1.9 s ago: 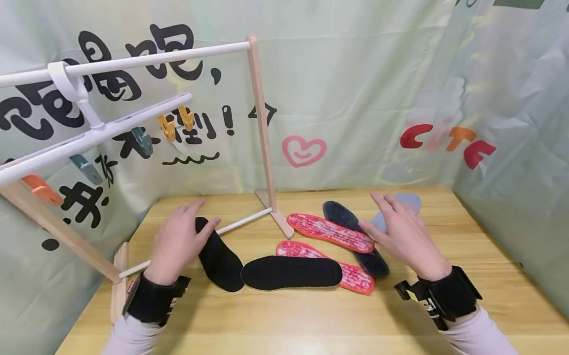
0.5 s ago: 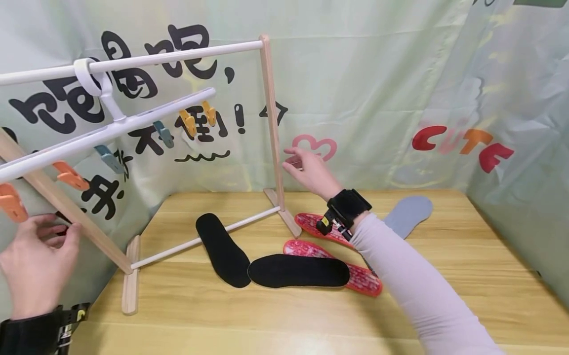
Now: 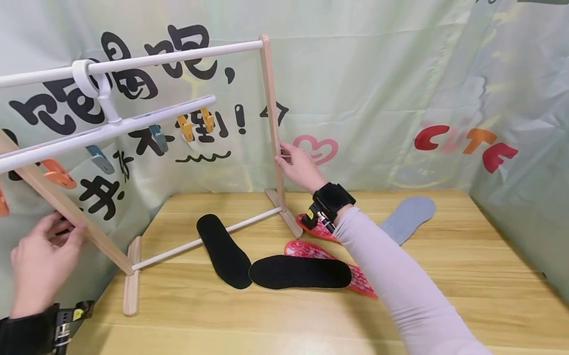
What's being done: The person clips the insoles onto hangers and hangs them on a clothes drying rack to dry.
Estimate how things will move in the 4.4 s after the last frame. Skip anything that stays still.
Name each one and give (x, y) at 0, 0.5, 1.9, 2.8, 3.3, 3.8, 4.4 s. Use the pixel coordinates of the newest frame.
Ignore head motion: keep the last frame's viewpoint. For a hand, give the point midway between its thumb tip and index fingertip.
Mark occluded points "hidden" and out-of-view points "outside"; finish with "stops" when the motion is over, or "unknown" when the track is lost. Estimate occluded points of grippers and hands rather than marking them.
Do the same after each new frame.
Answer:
wooden drying rack: (149, 60) (152, 60) (203, 55) (285, 46) (309, 43) (324, 42) (329, 41)
white hanger with colored clips: (114, 128) (120, 127) (175, 118) (251, 106) (273, 101) (283, 100) (288, 100)
black insole: (224, 252) (224, 252) (250, 247) (282, 238) (290, 232) (296, 229) (298, 227)
red patterned insole: (318, 229) (318, 229) (367, 241) (423, 256) (438, 260) (445, 262) (448, 262)
dark gray fuzzy insole: hidden hidden (406, 284) (466, 309) (479, 316) (487, 320) (488, 321)
light gray insole: (405, 220) (405, 220) (430, 222) (429, 214) (441, 216) (446, 217) (447, 218)
left hand: (77, 219) (84, 221) (146, 198) (207, 176) (225, 171) (234, 168) (238, 167)
right hand: (278, 151) (280, 150) (330, 156) (392, 160) (409, 161) (421, 161) (426, 160)

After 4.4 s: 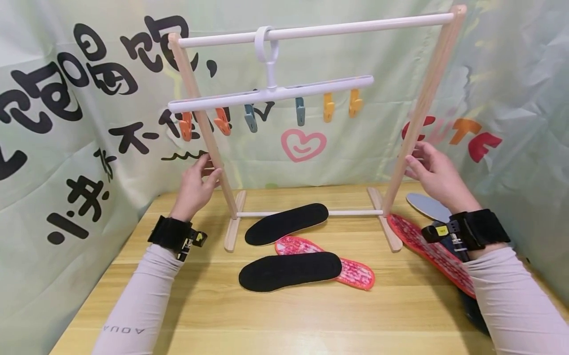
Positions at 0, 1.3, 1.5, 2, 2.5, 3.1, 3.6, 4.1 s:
dark gray fuzzy insole: (473, 310) (463, 267) stops
light gray insole: (432, 209) (449, 226) stops
left hand: (224, 163) (221, 166) (221, 166) (217, 179) (236, 197) (259, 222) (270, 240) (271, 254)
right hand: (412, 152) (410, 150) (411, 150) (417, 146) (389, 155) (329, 196) (309, 224) (295, 248)

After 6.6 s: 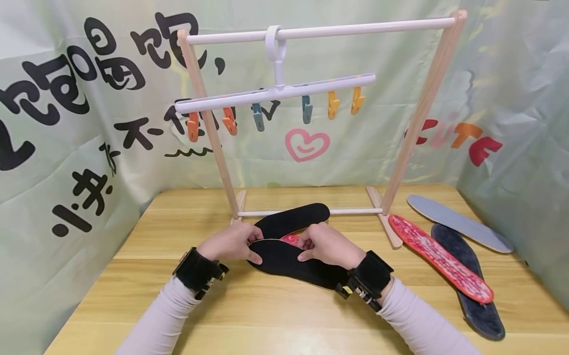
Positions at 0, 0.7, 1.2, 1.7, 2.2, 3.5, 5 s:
black insole: (294, 262) (291, 249) (287, 241) (284, 234) (282, 229) (279, 227) (269, 224)
left hand: (264, 256) (257, 244) (257, 231) (259, 219) (265, 216) (271, 215) (264, 211)
right hand: (304, 258) (302, 246) (301, 239) (299, 234) (297, 231) (296, 234) (289, 223)

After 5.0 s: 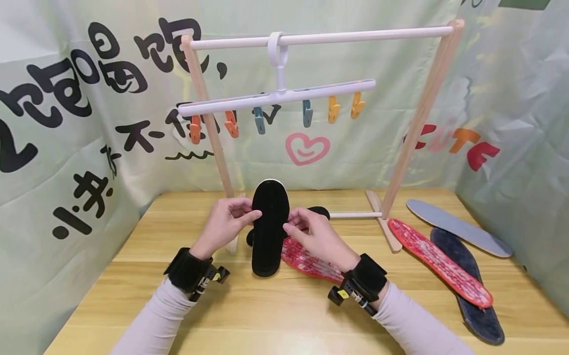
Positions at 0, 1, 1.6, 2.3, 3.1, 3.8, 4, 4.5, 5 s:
black insole: (269, 227) (252, 223) (243, 220) (226, 217) (216, 215) (213, 214) stops
left hand: (265, 214) (247, 207) (238, 205) (221, 200) (209, 197) (206, 196) stops
right hand: (290, 226) (269, 192) (248, 171) (220, 157) (198, 139) (192, 126) (190, 123) (185, 123) (192, 122)

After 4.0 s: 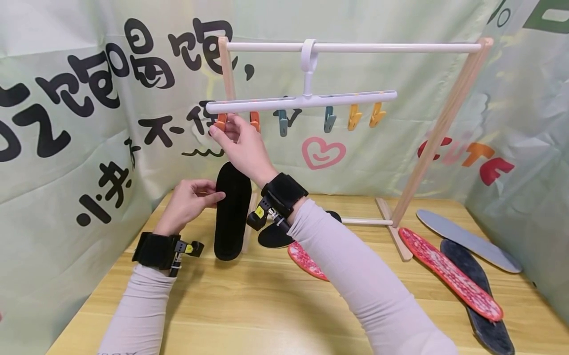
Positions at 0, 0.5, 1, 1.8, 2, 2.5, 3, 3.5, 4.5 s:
white hanger with colored clips: (308, 101) (307, 101) (313, 101) (321, 100) stops
black insole: (232, 211) (232, 210) (233, 209) (234, 206) (235, 204) (236, 202) (238, 199) stops
left hand: (226, 193) (226, 193) (226, 193) (228, 189) (228, 187) (228, 183) (231, 181) stops
right hand: (220, 121) (216, 120) (225, 120) (233, 122) (234, 122) (235, 124) stops

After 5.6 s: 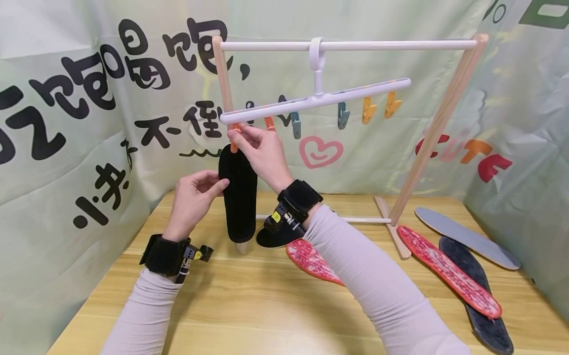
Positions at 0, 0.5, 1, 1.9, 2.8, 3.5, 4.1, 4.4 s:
right hand: (236, 130) (237, 133) (240, 135) (243, 140) (254, 149) (265, 157) (275, 164) (281, 170)

